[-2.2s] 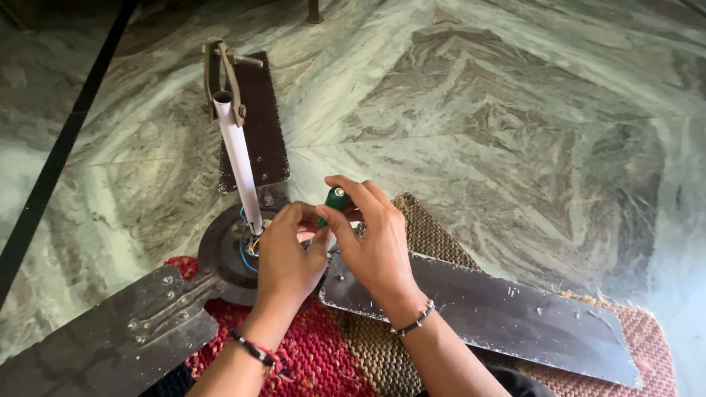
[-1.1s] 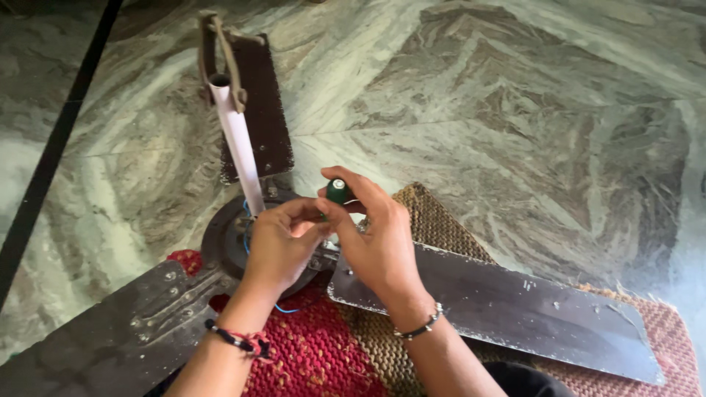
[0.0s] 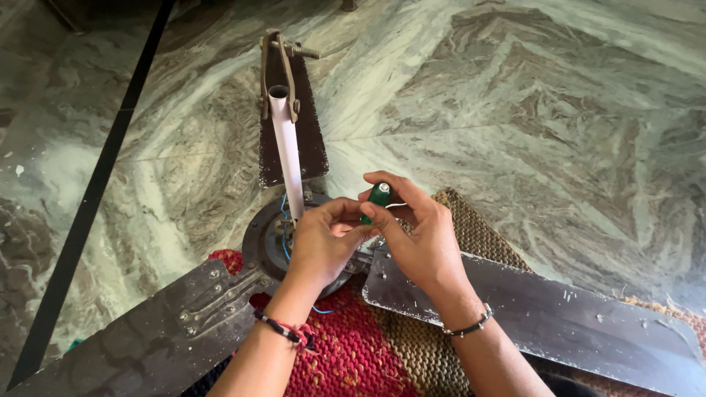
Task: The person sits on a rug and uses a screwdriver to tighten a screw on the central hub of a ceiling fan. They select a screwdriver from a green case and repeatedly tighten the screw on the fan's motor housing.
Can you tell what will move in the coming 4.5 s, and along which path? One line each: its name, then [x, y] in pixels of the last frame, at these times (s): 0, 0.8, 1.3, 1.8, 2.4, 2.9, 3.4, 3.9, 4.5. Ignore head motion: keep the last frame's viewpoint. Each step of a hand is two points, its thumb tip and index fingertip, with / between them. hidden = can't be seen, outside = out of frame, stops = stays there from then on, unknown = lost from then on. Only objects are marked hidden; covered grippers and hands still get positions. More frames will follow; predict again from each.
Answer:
left hand: [375, 227]/[372, 210] [378, 226]/[372, 206] [376, 219]/[378, 208] [374, 222]/[371, 209] [378, 220]/[376, 206] [374, 219]/[371, 206] [361, 220]/[373, 222] [372, 213]/[375, 198] [373, 219]/[378, 207]
right hand: [366, 206]/[368, 175] [372, 207]/[378, 179] [372, 205]/[378, 176] [361, 205]/[368, 176] [364, 205]/[368, 178] [367, 206]/[378, 156] [375, 215]/[362, 173] [373, 207]/[361, 166] [370, 205]/[379, 173]

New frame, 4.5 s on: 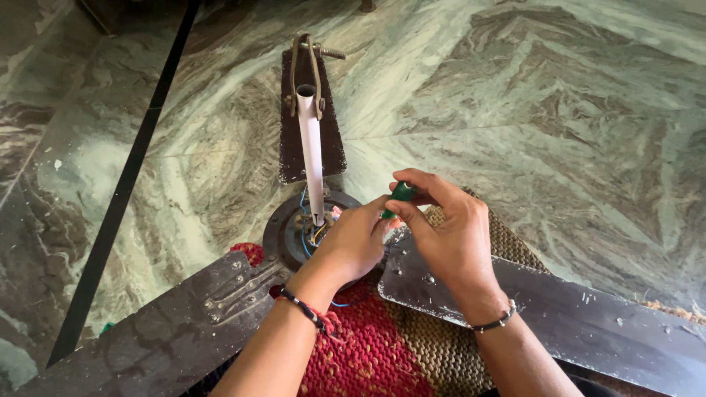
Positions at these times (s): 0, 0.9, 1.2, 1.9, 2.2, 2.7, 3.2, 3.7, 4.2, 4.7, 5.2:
right hand: [391, 205]/[400, 173] [392, 209]/[387, 168] [393, 209]/[387, 165] [392, 215]/[382, 171] [393, 212]/[379, 173] [399, 212]/[389, 164] [390, 209]/[387, 167] [399, 209]/[392, 169] [390, 214]/[377, 167] stops

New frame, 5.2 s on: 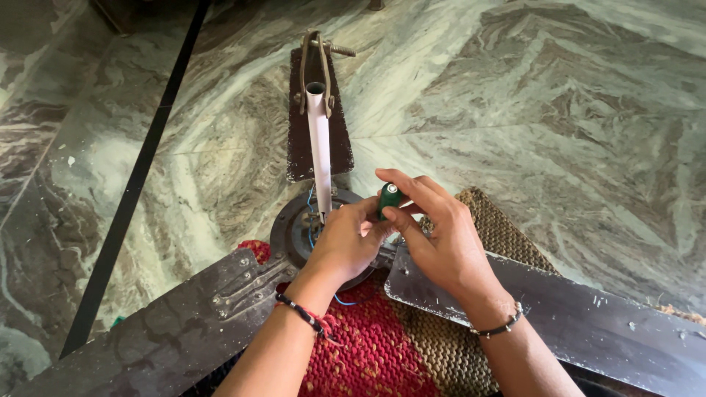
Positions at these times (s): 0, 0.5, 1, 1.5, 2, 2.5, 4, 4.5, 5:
green-handled screwdriver: [388, 200] [397, 201] [393, 199] [402, 196] [405, 194] [389, 201] stops
left hand: [392, 221]/[395, 201] [390, 230]/[395, 218] [386, 217]/[388, 201] [393, 220]/[402, 181] [398, 216]/[397, 202] [385, 223]/[395, 202] [402, 225]/[391, 216] [392, 227]/[393, 209] [392, 224]/[394, 210]
right hand: [390, 214]/[379, 170] [384, 209]/[405, 185] [383, 211]/[383, 171] [385, 202]/[405, 181] [381, 195]/[406, 179] [374, 202]/[399, 201] [386, 208]/[392, 181] [389, 213]/[386, 183] [395, 209]/[383, 171]

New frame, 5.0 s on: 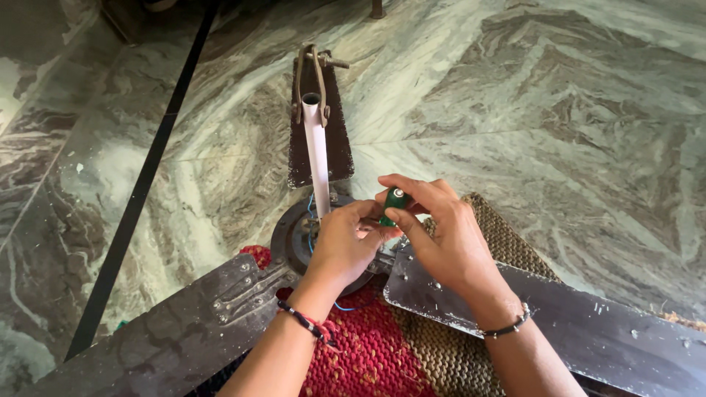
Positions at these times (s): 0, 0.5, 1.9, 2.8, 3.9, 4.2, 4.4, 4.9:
right hand: [396, 213]/[384, 176] [380, 215]/[384, 180] [376, 221]/[378, 191] [390, 215]/[391, 176] [384, 219]/[389, 187] [379, 220]/[383, 185] stops

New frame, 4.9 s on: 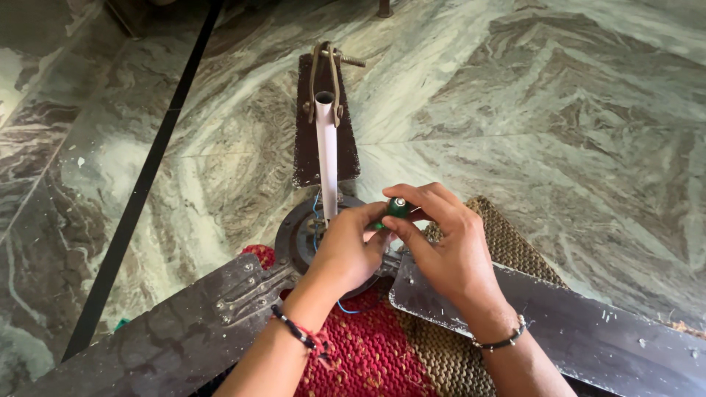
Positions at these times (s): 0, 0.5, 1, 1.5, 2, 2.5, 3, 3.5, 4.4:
right hand: [390, 223]/[388, 190] [394, 222]/[395, 184] [392, 219]/[405, 189] [396, 218]/[404, 188] [396, 220]/[402, 185] [396, 217]/[402, 186] [397, 217]/[398, 181] [395, 222]/[408, 179] [396, 214]/[398, 187]

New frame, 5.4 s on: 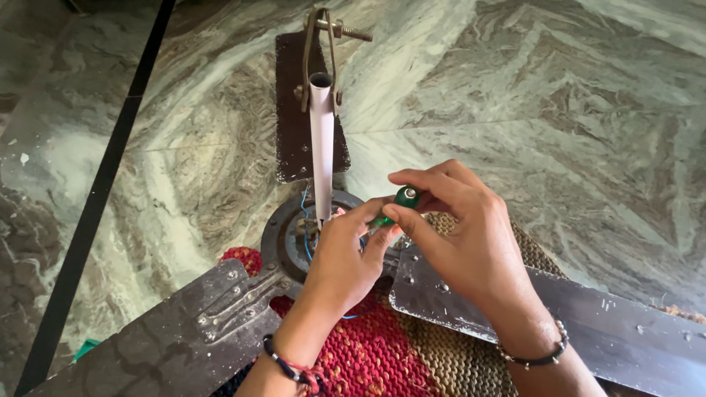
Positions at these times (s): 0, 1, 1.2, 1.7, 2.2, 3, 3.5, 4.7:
left hand: [397, 226]/[401, 201] [389, 224]/[395, 191] [390, 224]/[392, 196] [396, 227]/[392, 193] [396, 232]/[391, 191] [396, 226]/[394, 186] [407, 219]/[404, 194] [396, 218]/[394, 194]

